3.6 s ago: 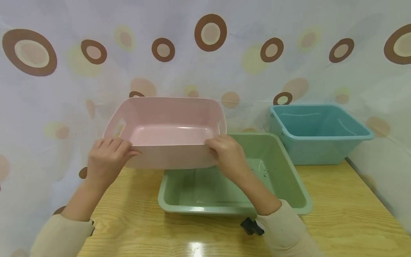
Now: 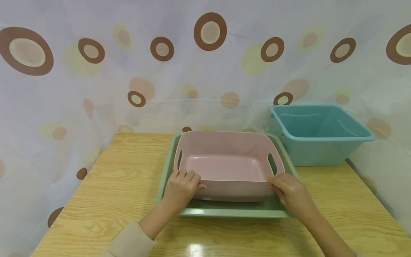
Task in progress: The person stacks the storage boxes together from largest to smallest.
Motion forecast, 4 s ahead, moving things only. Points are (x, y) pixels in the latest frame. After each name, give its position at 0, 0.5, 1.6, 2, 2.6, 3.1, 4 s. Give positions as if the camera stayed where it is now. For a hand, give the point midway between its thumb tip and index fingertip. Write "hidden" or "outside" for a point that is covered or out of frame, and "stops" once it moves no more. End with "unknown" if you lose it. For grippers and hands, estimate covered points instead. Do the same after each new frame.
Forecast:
left hand: (206, 181) (206, 182) (209, 187) (209, 188) (209, 186) (206, 179) (219, 173)
right hand: (270, 180) (269, 181) (271, 184) (271, 186) (268, 188) (282, 182) (318, 182)

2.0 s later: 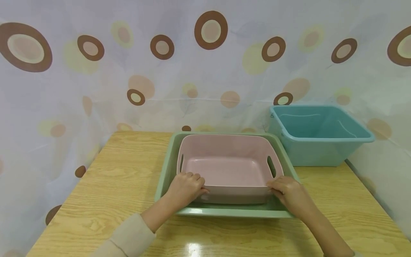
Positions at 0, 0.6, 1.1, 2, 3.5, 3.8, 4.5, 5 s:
left hand: (208, 187) (209, 186) (205, 179) (219, 172) (266, 166) (273, 162) (288, 152) (293, 149)
right hand: (270, 186) (267, 188) (281, 182) (317, 183) (339, 180) (338, 178) (338, 166) (333, 155)

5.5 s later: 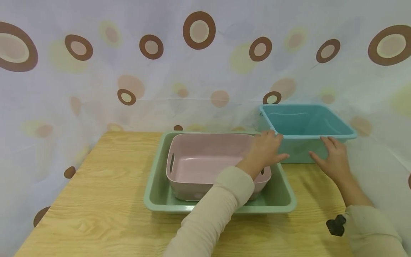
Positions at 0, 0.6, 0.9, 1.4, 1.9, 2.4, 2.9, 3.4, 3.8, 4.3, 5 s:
blue plastic storage box: (305, 133) (306, 133) (306, 133) (307, 134) (308, 137) (309, 139) (309, 141) (310, 140) (311, 142) (311, 143) (313, 144)
left hand: (286, 147) (292, 154) stops
right hand: (314, 143) (314, 140) (315, 139) (316, 139) (318, 142) (320, 145) (320, 146) (321, 147) (322, 149) (323, 150) (325, 154)

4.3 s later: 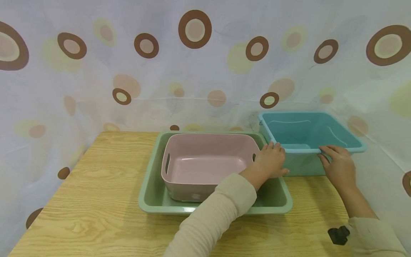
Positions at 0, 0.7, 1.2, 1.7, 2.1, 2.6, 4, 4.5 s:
blue plastic storage box: (308, 143) (310, 145) (311, 147) (312, 148) (313, 150) (315, 151) (318, 155) (321, 157)
left hand: (288, 159) (288, 162) (289, 165) (291, 166) (292, 168) (302, 172) (300, 170) (303, 173)
right hand: (320, 151) (321, 154) (324, 157) (325, 159) (326, 161) (326, 163) (330, 166) (333, 171)

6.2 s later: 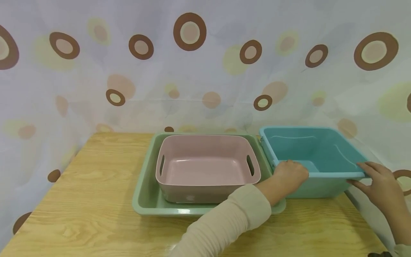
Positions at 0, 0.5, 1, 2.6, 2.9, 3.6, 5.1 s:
blue plastic storage box: (315, 162) (315, 162) (315, 162) (342, 137) (339, 138) (322, 135) (266, 130)
left hand: (298, 179) (298, 178) (296, 178) (304, 140) (300, 138) (284, 133) (228, 131)

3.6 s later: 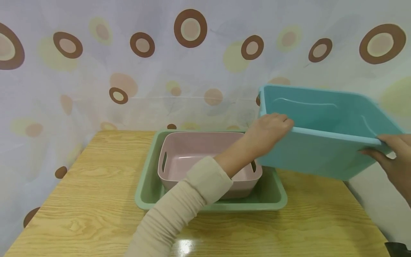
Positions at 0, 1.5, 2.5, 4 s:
blue plastic storage box: (324, 131) (266, 127) (224, 125) (213, 140)
left hand: (285, 130) (228, 128) (192, 131) (179, 147)
right hand: (370, 142) (302, 137) (258, 132) (245, 149)

